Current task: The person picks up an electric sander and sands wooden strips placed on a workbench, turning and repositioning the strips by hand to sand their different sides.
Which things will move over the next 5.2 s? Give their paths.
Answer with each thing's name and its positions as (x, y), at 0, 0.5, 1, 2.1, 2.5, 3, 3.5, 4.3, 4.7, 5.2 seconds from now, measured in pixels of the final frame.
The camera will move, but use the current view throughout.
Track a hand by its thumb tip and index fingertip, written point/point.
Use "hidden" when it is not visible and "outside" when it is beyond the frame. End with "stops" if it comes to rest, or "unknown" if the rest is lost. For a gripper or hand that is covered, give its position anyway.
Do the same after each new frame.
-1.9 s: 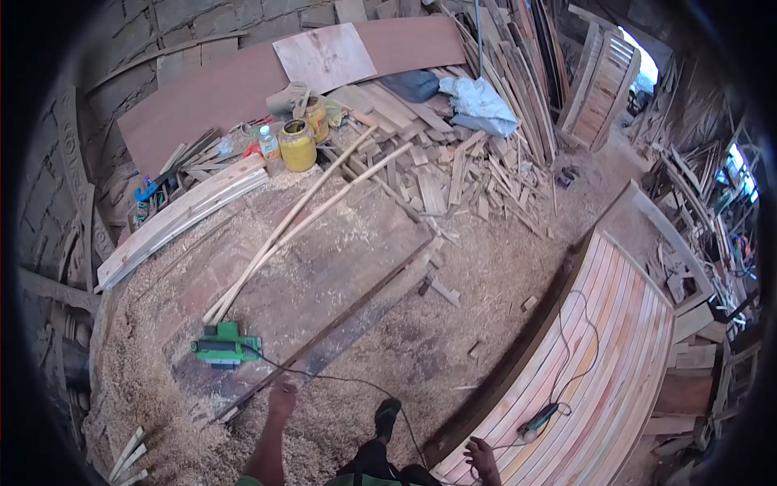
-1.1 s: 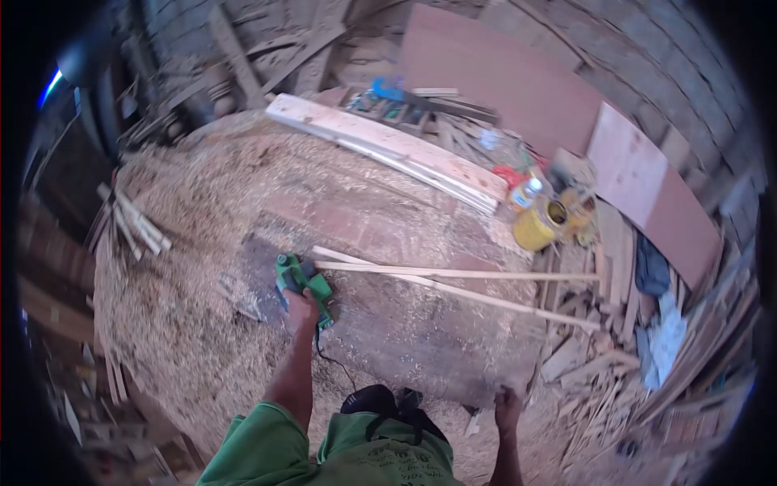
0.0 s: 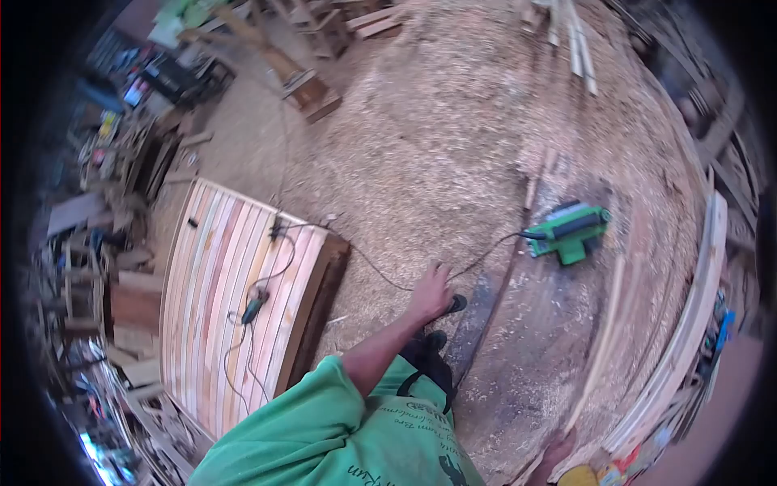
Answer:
green electric planer: (567, 232) (567, 232) (567, 232) (567, 232) (567, 232) (581, 232) (586, 170) (579, 128) stops
teal electric disc sander: (254, 306) (254, 306) (254, 306) (398, 375) (468, 445) (416, 466) (411, 463) (368, 419) (339, 401) (343, 416)
long thin wooden strip: (595, 377) (595, 377) (595, 377) (595, 377) (595, 377) (595, 377) (595, 377) (590, 429) (544, 458) (527, 456)
long thin wooden strip: (611, 371) (611, 371) (611, 371) (611, 371) (611, 371) (611, 371) (611, 371) (559, 402) (543, 399) (545, 383)
left hand: (451, 290)/(444, 269) (306, 357)/(301, 355) unknown
right hand: (561, 431)/(571, 425) (562, 375)/(597, 371) unknown

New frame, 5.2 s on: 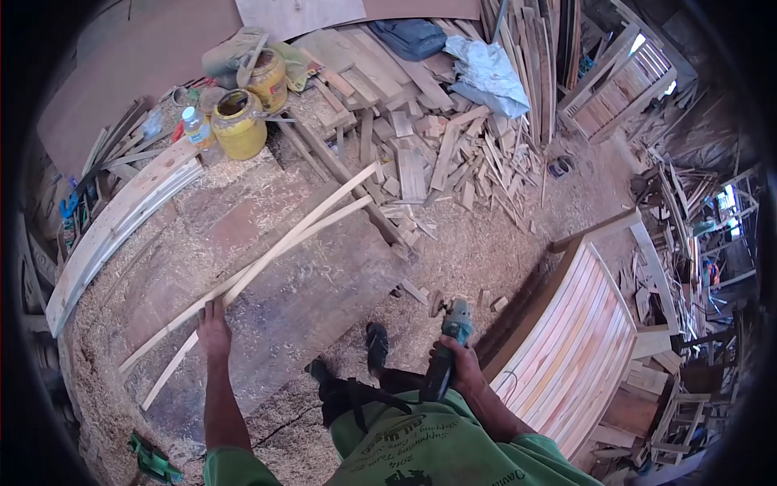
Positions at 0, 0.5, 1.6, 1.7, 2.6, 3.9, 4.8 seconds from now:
teal electric disc sander: (452, 335) (401, 340) (258, 359) (252, 359) (259, 346) (319, 308) (315, 315)
long thin wooden strip: (253, 272) (274, 317) (254, 330) (253, 332) (258, 333) hidden hidden
left hand: (221, 319)/(219, 300) (265, 342)/(256, 323) (211, 354)/(181, 345) stops
right hand: (444, 340)/(442, 341) (393, 340)/(390, 337) (262, 380)/(276, 363) (257, 379)/(270, 362) (265, 368)/(277, 351) (315, 328)/(334, 315) (320, 338)/(336, 319)

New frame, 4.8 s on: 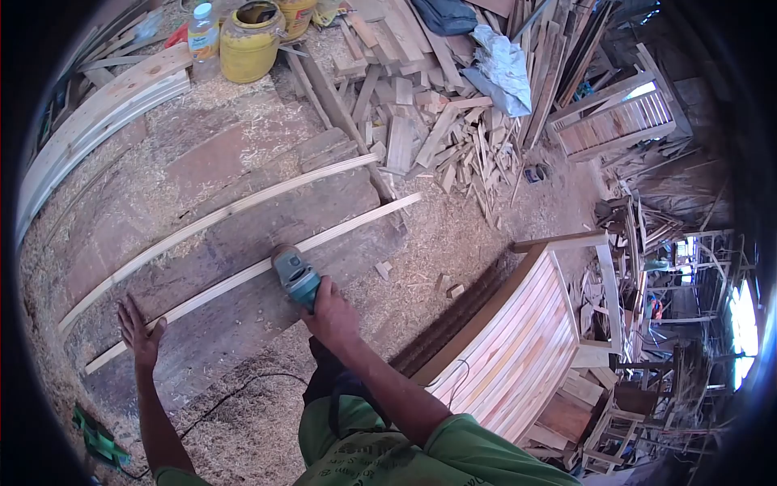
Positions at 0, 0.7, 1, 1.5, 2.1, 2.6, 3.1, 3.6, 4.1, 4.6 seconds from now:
teal electric disc sander: (300, 279) (394, 234) (417, 219) (427, 215) (244, 294) (307, 265) (190, 315) (367, 268) (220, 310) (300, 278)
long thin wooden strip: hidden (258, 271) (262, 270) (271, 265) (251, 271) (228, 282) (218, 288) (220, 287) (216, 285) (224, 282)
right hand: (303, 308)/(324, 286) (384, 253)/(407, 246) (406, 235)/(427, 231) (413, 231)/(434, 224) (258, 320)/(272, 295) (299, 291)/(324, 277) (203, 341)/(216, 316) (349, 287)/(375, 282) (228, 339)/(244, 316) (292, 303)/(317, 290)

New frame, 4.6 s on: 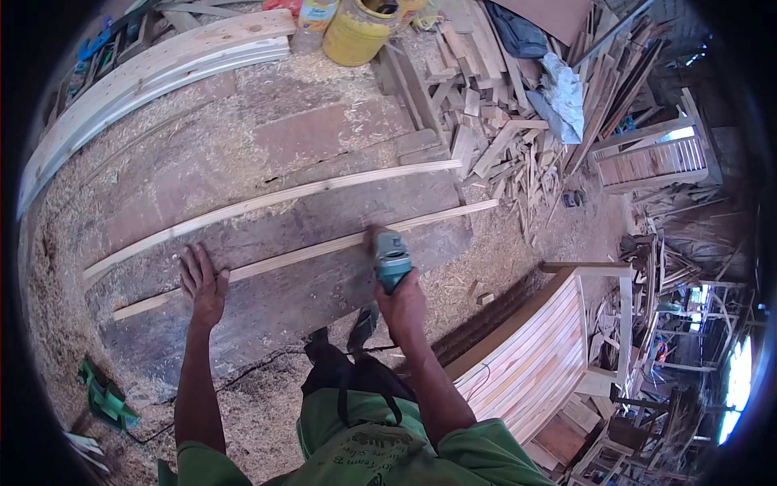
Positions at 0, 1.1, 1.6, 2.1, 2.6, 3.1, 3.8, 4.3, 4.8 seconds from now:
teal electric disc sander: (391, 261) (390, 251) (331, 264) (403, 244) (467, 230) (398, 250) (374, 254) (485, 217) (411, 238)
long thin wooden strip: (302, 254) (308, 253) (303, 253) (321, 248) (331, 244) (343, 239) (314, 247) (327, 243) (322, 243)
left hand: (223, 272)/(198, 247) (222, 273)/(199, 246) (218, 269)/(198, 246) (227, 273)/(198, 246) (224, 274)/(199, 246) (292, 265)/(288, 247) (249, 276)/(241, 264) stops
right hand: (380, 284)/(406, 275) (378, 274)/(404, 267) (327, 291)/(353, 278) (391, 268)/(417, 260) (451, 246)/(471, 243) (391, 274)/(416, 264) (370, 282)/(395, 268) (473, 229)/(491, 230) (407, 264)/(430, 245)

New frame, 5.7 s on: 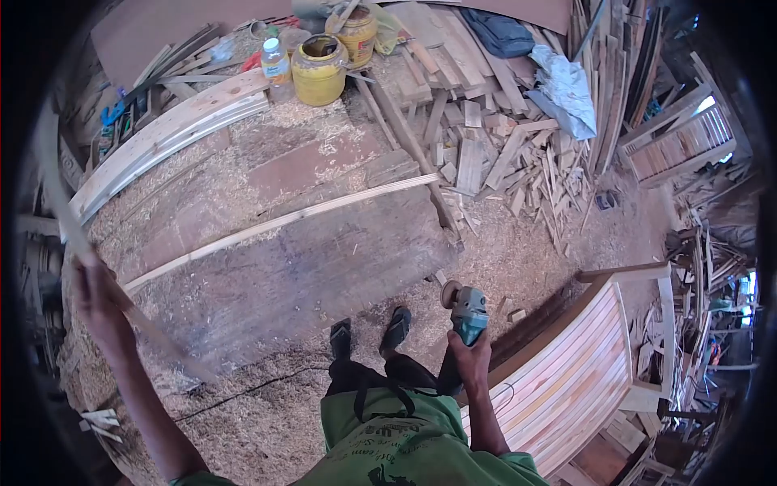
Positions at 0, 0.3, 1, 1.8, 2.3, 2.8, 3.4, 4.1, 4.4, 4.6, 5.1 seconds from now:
teal electric disc sander: (467, 320) (477, 313) (371, 301) (343, 297) (443, 274) (343, 285) (460, 261) (314, 283) (424, 266) (462, 258) (442, 262)
long thin wooden strip: (97, 270) (207, 275) (322, 275) (316, 278) (328, 275) (339, 272) (340, 272) (309, 276) (310, 275) stops
left hand: (100, 265)/(96, 247) (150, 268)/(146, 257) (267, 284)/(265, 285) (233, 284)/(211, 268) unknown
right hand: (453, 333)/(470, 324) (462, 330)/(478, 319) (361, 324)/(387, 312) (339, 318)/(361, 307) (427, 287)/(451, 287) (343, 310)/(365, 293) (442, 272)/(463, 273) (319, 307)/(338, 294) (408, 283)/(434, 279) (446, 271)/(470, 271) (427, 277)/(450, 271)

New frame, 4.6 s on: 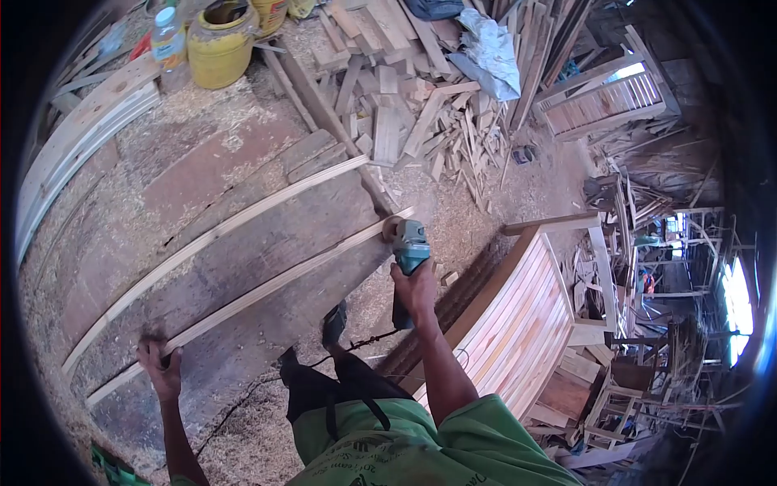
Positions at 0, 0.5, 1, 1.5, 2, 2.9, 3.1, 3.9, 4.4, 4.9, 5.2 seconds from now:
teal electric disc sander: (410, 249) (389, 259) (230, 337) (363, 252) (432, 219) (256, 341) (253, 331) (296, 273) (395, 212) (408, 211) (305, 261)
long thin wooden strip: (248, 299) (246, 297) (234, 304) (244, 294) (262, 282) (216, 306) (203, 305) (227, 288) (240, 278) (240, 279) (223, 289)
left hand: (178, 353)/(163, 344) (178, 353)/(162, 342) (178, 353)/(163, 344) (177, 351)/(162, 342) (175, 351)/(155, 337) (172, 349)/(159, 338) (166, 337)/(141, 320) unknown
right hand: (396, 267)/(420, 261) (378, 279)/(400, 266) (250, 361)/(260, 333) (355, 275)/(380, 263) (419, 235)/(436, 224) (263, 367)/(282, 343) (258, 358)/(277, 337) (297, 303)/(320, 283) (385, 233)/(408, 225) (397, 230)/(415, 220) (304, 288)/(324, 266)

